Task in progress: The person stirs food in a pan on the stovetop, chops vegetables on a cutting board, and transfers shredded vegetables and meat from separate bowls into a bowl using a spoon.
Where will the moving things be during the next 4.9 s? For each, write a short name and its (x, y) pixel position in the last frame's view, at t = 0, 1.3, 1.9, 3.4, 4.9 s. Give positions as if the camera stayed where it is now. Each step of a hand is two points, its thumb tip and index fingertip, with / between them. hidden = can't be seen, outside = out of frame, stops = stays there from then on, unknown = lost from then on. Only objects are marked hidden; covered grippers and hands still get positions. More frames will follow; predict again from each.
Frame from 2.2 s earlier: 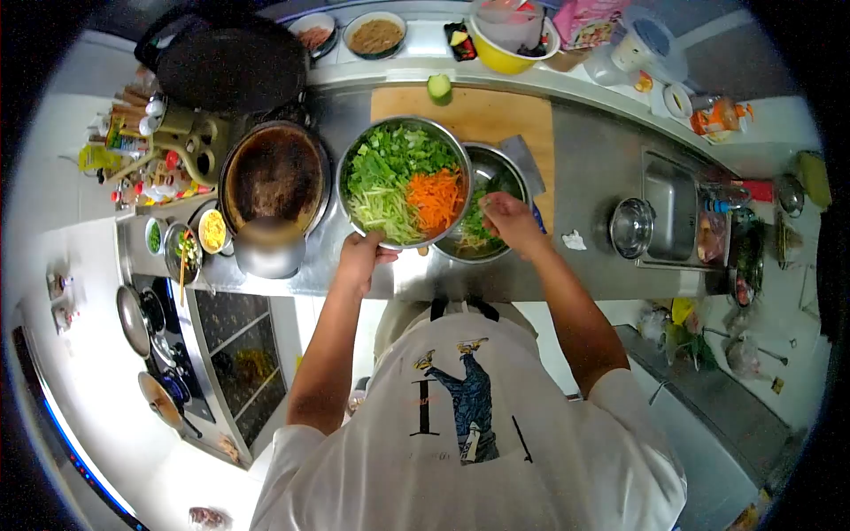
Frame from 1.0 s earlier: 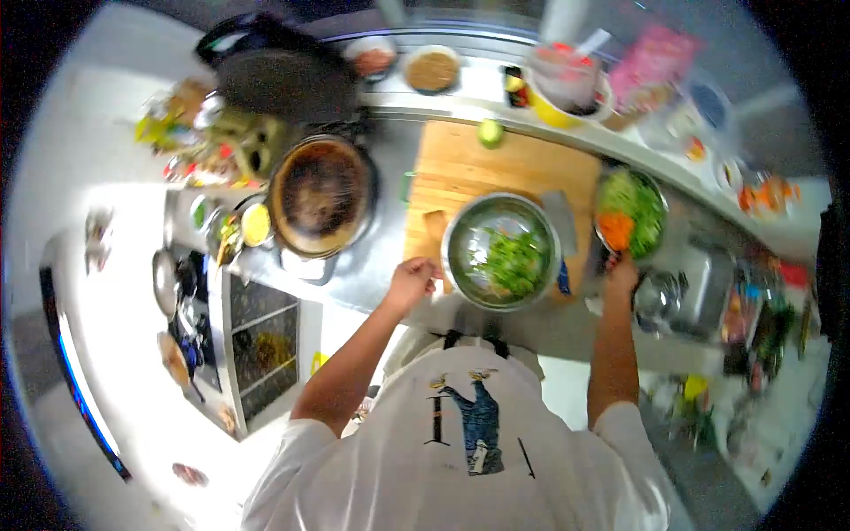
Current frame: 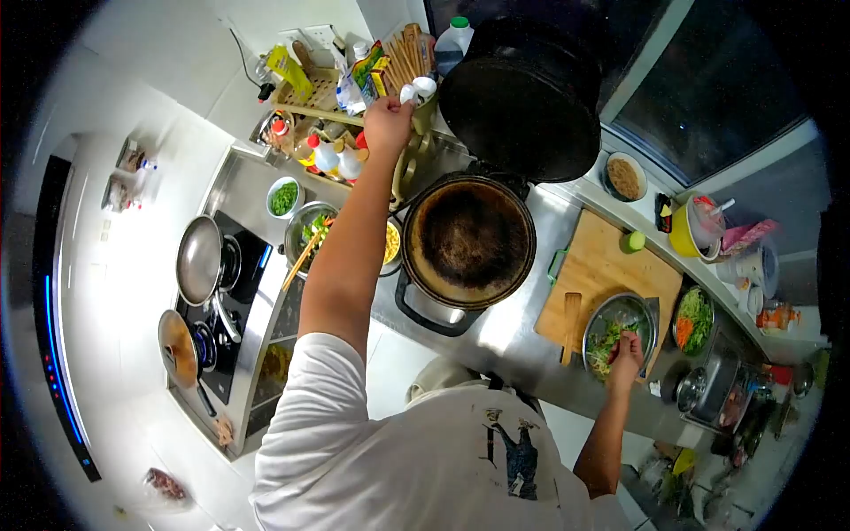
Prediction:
white spoon: (408, 97) (638, 292) (678, 278) (657, 323) (647, 324)
small bowl of brown shredded food: (624, 177) (624, 177) (621, 201) (633, 301) (633, 307)
left hand: (415, 101)/(399, 105) (608, 220)/(598, 223) (606, 202)/(601, 208) (616, 303)/(607, 293) (618, 309)/(607, 299)
right hand: (629, 334)/(623, 335) (631, 322)/(626, 316) (672, 309)/(668, 300) (661, 335)/(660, 322) (653, 330)/(647, 333)

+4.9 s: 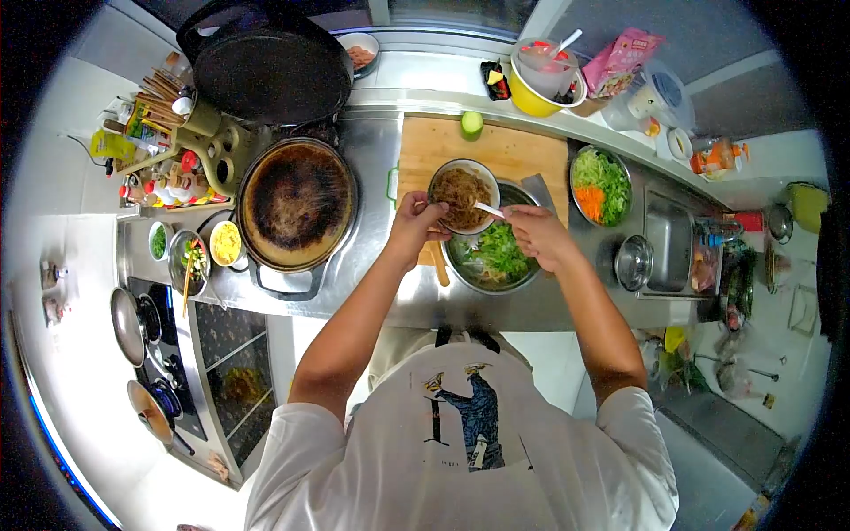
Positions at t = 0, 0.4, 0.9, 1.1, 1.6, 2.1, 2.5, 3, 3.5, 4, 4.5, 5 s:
white spoon: (483, 207) (500, 210) (514, 215) (510, 215) (505, 219) (507, 202) (500, 224) (507, 225) (539, 242) (538, 244) (493, 218) (498, 227)
small bowl of brown shredded food: (464, 195) (478, 199) (490, 206) (492, 207) (491, 208) (491, 205) (496, 205) (495, 210) (482, 202) (475, 198) (494, 212) (493, 215)
left hand: (445, 204)/(434, 199) (456, 209)/(449, 200) (468, 212)/(462, 202) (468, 211)/(462, 200) (469, 210)/(461, 199) (468, 207)/(460, 198) (476, 208)/(464, 201) (474, 213)/(466, 204) (460, 204)/(452, 197) (451, 201)/(444, 195) (473, 213)/(463, 205) (472, 215)/(461, 208)
right hand: (507, 212)/(502, 219) (526, 218)/(519, 222) (537, 231)/(528, 230) (537, 238)/(535, 228) (525, 236)/(522, 227) (531, 225)/(529, 214) (514, 233)/(512, 232) (529, 238)/(519, 237) (557, 264)/(548, 259) (554, 268)/(549, 260) (506, 236)/(506, 229) (521, 239)/(512, 240)

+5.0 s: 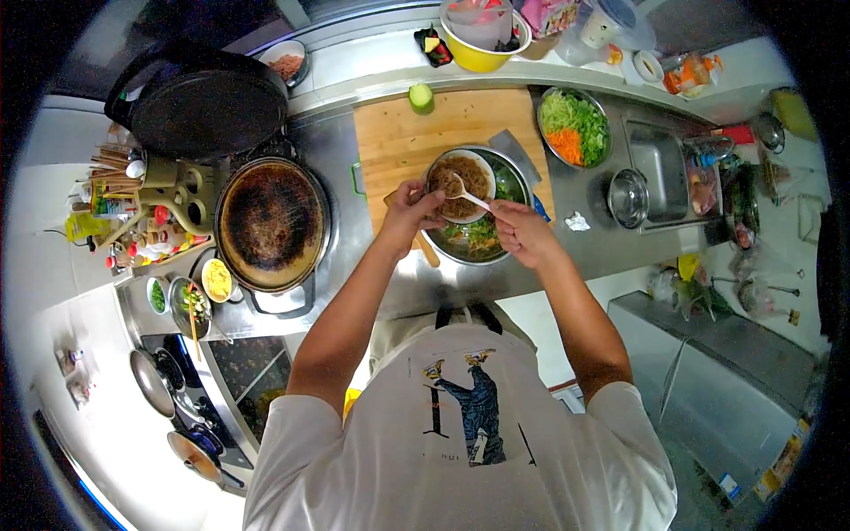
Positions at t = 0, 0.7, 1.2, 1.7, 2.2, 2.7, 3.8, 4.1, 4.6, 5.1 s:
white spoon: (469, 196) (513, 203) (450, 143) (393, 47) (390, 32) (395, 37) (390, 145) (410, 144) (425, 180) (437, 176)
small bowl of brown shredded food: (460, 186) (428, 163) (418, 147) (369, 51) (375, 39) stops
small bowl of diced pink meat: (284, 64) (284, 64) (284, 64) (284, 64) (284, 64) (290, 65) (369, 142) (385, 149) (403, 164) (411, 164)
left hand: (439, 192)/(427, 187) (409, 174)/(401, 171) (396, 159)/(395, 160) (355, 64)/(358, 74) (339, 51)/(348, 68) (299, 71)/(311, 70) (362, 166)/(359, 159) (372, 171)/(370, 160) (392, 179)/(382, 170) (392, 177)/(396, 171)
right hand: (496, 203)/(488, 207) (535, 220)/(531, 214) (485, 162)/(476, 158) (420, 64)/(416, 54) (412, 50)/(408, 38) (419, 53)/(415, 46) (430, 155)/(416, 142) (442, 161)/(436, 152) (443, 179)/(441, 191) (473, 180)/(464, 186)

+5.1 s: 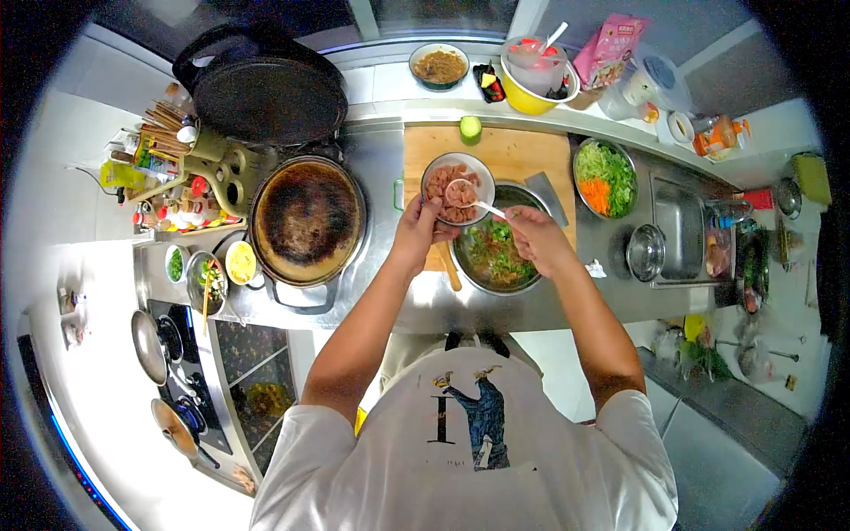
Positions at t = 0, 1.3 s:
white spoon: (478, 204) (494, 212)
small bowl of diced pink meat: (457, 189) (483, 218)
left hand: (437, 198)/(440, 193) (460, 222)/(460, 211)
right hand: (510, 213)/(500, 218) (514, 235)/(512, 224)

